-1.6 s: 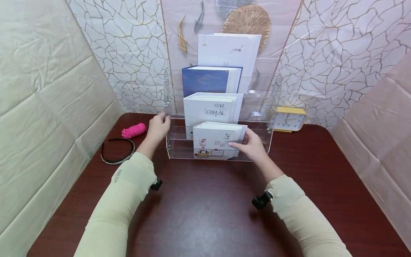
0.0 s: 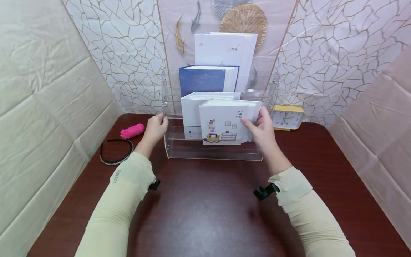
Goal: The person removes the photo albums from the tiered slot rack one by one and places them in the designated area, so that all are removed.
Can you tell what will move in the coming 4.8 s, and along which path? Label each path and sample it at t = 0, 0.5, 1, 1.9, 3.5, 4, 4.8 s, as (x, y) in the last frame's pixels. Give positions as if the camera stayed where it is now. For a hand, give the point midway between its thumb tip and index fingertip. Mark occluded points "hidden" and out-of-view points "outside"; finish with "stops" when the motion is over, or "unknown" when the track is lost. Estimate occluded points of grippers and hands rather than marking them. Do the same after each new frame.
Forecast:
small white album with red and yellow drawings: (228, 123) (250, 117) (288, 116) (329, 116) (297, 146) stops
right hand: (249, 115) (272, 109) (312, 112) (356, 122) (321, 157) (316, 153) (315, 153)

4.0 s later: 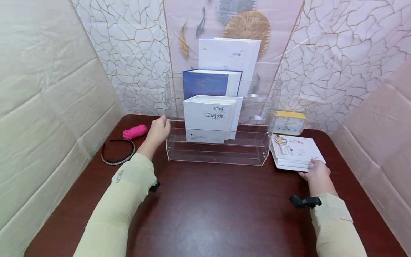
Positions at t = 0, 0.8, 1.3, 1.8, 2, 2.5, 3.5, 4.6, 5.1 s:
right hand: (317, 160) (317, 159) (321, 160) (303, 120) (282, 113) (250, 111) (236, 114) (231, 115) (227, 112)

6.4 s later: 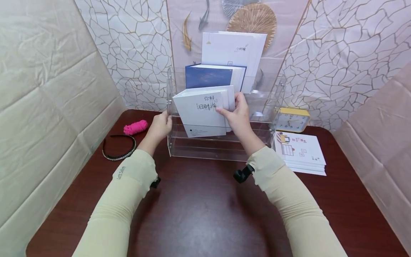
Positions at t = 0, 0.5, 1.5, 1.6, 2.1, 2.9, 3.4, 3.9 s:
white album with black Chinese lettering: (205, 111) (205, 111) (206, 111) (207, 112) (215, 103) (220, 99) (225, 96) (246, 94)
right hand: (227, 104) (226, 104) (227, 104) (228, 103) (237, 96) (245, 91) (249, 87) (270, 86)

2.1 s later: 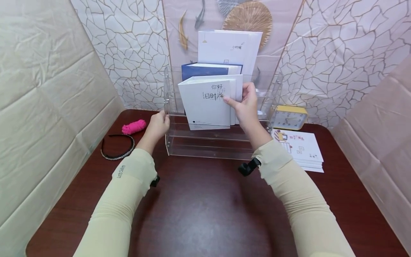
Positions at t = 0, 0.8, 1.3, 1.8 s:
white album with black Chinese lettering: (211, 102) (216, 98) (221, 94) (241, 92)
right hand: (234, 94) (241, 89) (245, 85) (266, 84)

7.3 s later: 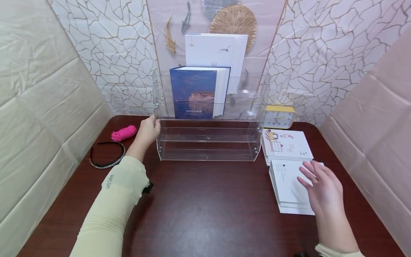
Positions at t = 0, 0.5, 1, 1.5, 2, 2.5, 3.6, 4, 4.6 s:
blue photo album with seascape cover: (200, 92) (200, 92) (200, 92) (200, 92) (200, 92) (200, 93) (192, 89) (181, 84) (179, 83)
right hand: (316, 162) (285, 112) (255, 90) (237, 87) (228, 88) (223, 91) (212, 83) (200, 75) (198, 71)

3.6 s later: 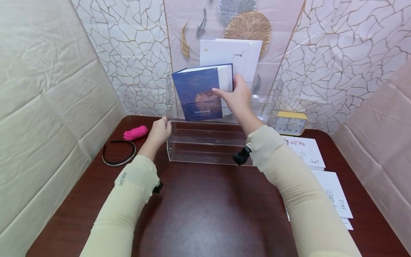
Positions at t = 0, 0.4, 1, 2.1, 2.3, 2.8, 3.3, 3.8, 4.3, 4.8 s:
blue photo album with seascape cover: (204, 92) (194, 87) (192, 86) (214, 72) (223, 71) (240, 69) (256, 73) (264, 97) (258, 134) (254, 174)
right hand: (225, 87) (213, 79) (211, 75) (237, 62) (247, 61) (263, 60) (281, 64) (288, 90) (283, 127) (277, 163)

